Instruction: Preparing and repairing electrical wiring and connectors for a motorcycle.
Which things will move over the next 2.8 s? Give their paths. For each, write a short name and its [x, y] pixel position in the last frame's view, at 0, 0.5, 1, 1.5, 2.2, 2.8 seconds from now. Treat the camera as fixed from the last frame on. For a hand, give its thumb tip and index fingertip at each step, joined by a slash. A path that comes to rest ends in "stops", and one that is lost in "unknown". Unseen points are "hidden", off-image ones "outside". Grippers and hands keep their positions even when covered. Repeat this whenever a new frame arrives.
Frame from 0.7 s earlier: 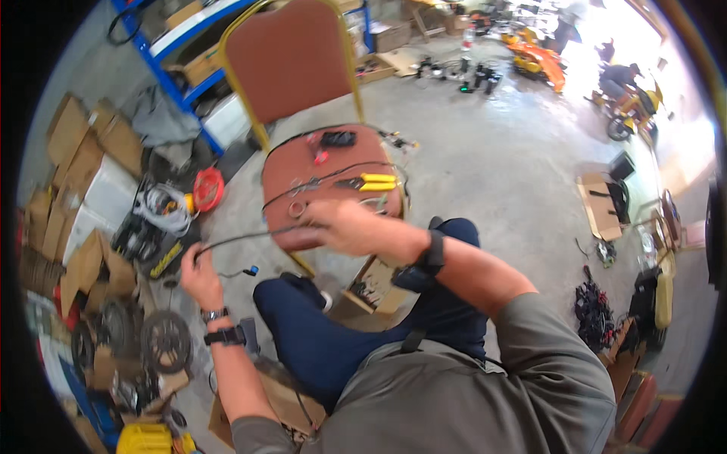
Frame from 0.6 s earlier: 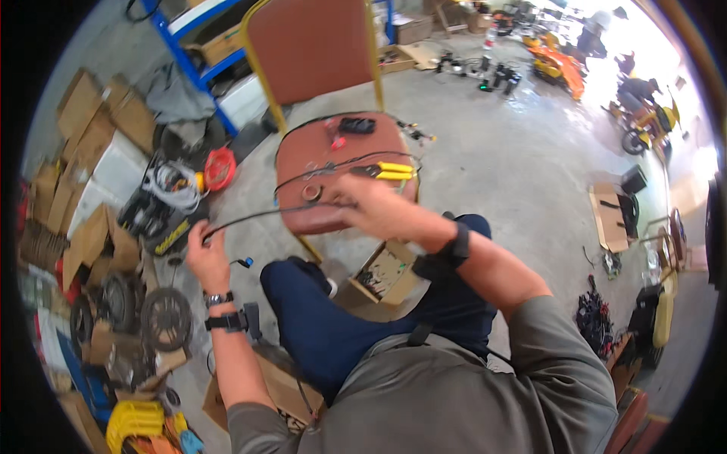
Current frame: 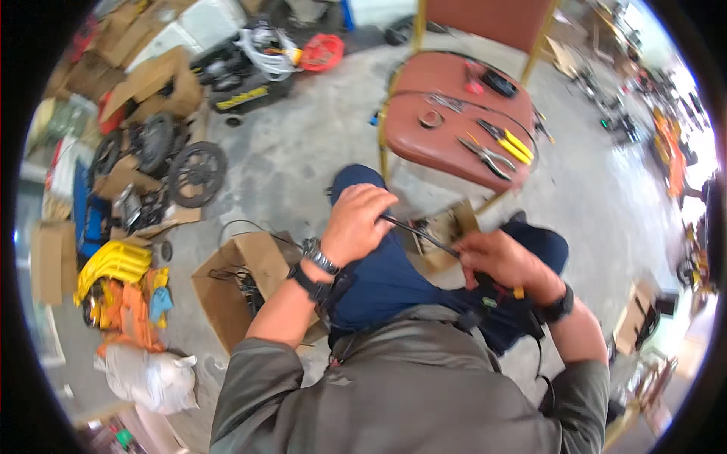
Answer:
black wiring harness with yellow connector: [423, 235] [454, 219] [470, 212] [458, 187] [458, 205] [444, 210]
left hand: [389, 219]/[392, 201] [419, 222]/[418, 212] [455, 219]/[459, 202] [451, 188]/[451, 191] [459, 189]/[463, 202] [441, 184]/[457, 203]
right hand: [465, 260]/[465, 265] [516, 222]/[487, 208] [495, 206]/[490, 187] [466, 211]/[468, 200] [449, 226]/[460, 222] [439, 229]/[457, 226]

